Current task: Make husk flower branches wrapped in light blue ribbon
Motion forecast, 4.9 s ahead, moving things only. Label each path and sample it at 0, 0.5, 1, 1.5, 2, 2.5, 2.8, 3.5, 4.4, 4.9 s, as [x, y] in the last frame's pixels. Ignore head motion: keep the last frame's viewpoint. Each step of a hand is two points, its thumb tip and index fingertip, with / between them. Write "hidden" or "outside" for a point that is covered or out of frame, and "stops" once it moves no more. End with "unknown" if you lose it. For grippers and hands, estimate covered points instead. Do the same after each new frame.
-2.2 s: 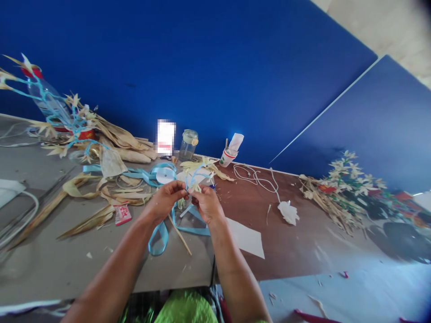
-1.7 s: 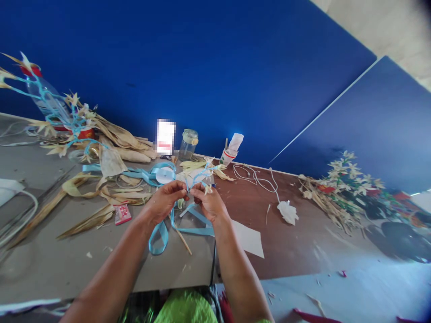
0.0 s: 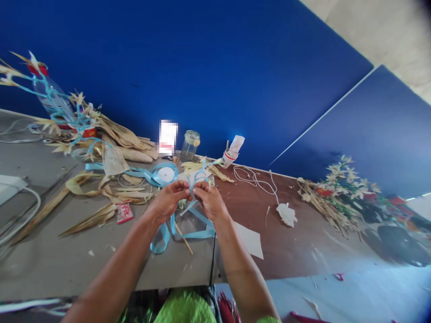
husk flower branch: [193, 183] [190, 181] [185, 179] [186, 178] [189, 178] [188, 178] stops
light blue ribbon: [175, 223] [174, 222] [179, 220] [180, 217] [180, 217] [181, 217] [181, 217] [180, 218] [181, 219] [184, 217]

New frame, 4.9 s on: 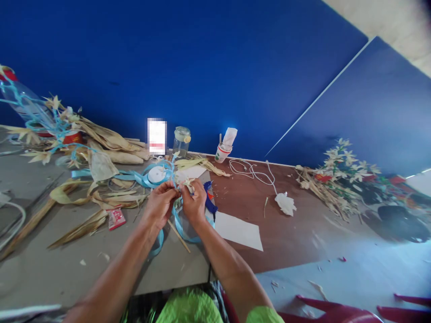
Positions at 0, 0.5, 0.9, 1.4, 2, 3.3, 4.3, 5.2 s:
right hand: [182, 185]/[182, 189] [184, 191]/[182, 177] [193, 184]/[190, 181] [183, 190]/[180, 187] [180, 190]/[180, 187] [182, 192]/[180, 186] [192, 185]/[189, 174] [179, 196]/[177, 180]

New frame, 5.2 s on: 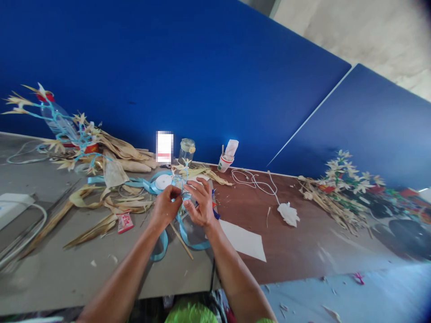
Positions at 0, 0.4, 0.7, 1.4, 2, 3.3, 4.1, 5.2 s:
right hand: [185, 201]/[183, 186] [199, 194]/[201, 177] [211, 184]/[204, 182] [186, 193]/[184, 195] [185, 194]/[187, 195] [187, 193]/[187, 196] [186, 193]/[185, 195] [197, 186]/[194, 187]

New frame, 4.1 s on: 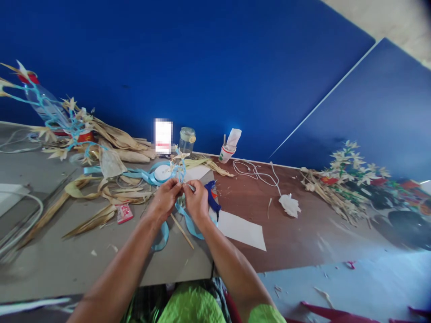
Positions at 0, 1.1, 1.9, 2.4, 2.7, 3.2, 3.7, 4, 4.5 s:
light blue ribbon: [181, 213] [178, 206] [179, 202] stops
left hand: [185, 183]/[182, 186] [180, 181]/[174, 182] [178, 179]/[172, 179] [179, 181]/[173, 180] [179, 183]/[175, 181] [181, 184]/[179, 183] [181, 187]/[177, 186] [182, 188]/[178, 187] [183, 187]/[178, 191]
right hand: [186, 184]/[184, 186] [197, 177]/[194, 178] [197, 176]/[194, 172] [180, 181]/[180, 183] [182, 183]/[182, 185] [180, 187]/[184, 189] [182, 193]/[189, 193] [181, 192]/[185, 193] [181, 193]/[183, 194]

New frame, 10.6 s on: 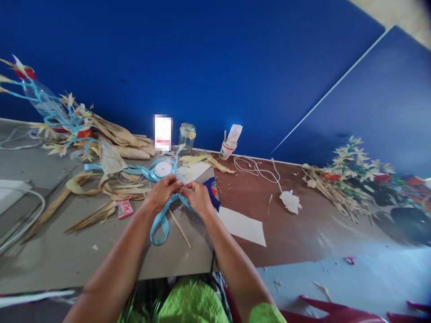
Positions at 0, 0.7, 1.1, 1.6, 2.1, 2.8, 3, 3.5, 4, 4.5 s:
husk flower branch: [175, 171] [176, 172] [175, 172] [170, 170] [168, 170] [169, 169] [167, 169] [154, 165] [170, 168] [175, 169]
light blue ribbon: [176, 198] [175, 198] [173, 198] [174, 197] [170, 198] [170, 196] [169, 196] [163, 197] [168, 200] [167, 202]
blue hot glue gun: [211, 188] [211, 188] [206, 190] [207, 187] [211, 181] [236, 164] [209, 173] [207, 175] [210, 187] [214, 186]
left hand: [185, 182]/[180, 184] [180, 183]/[176, 184] [181, 182]/[175, 183] [173, 177]/[170, 179] [172, 177]/[168, 179] [174, 180]/[171, 180] [171, 178]/[169, 178] [158, 182]/[156, 183] [174, 179]/[171, 180] [178, 182]/[175, 182]
right hand: [182, 189]/[183, 192] [184, 189]/[186, 192] [210, 181]/[205, 180] [205, 190]/[210, 187] [218, 190]/[219, 178] [238, 176]/[241, 167] [218, 182]/[216, 173] [215, 184]/[213, 176] [211, 183]/[208, 180] [177, 188]/[178, 192]

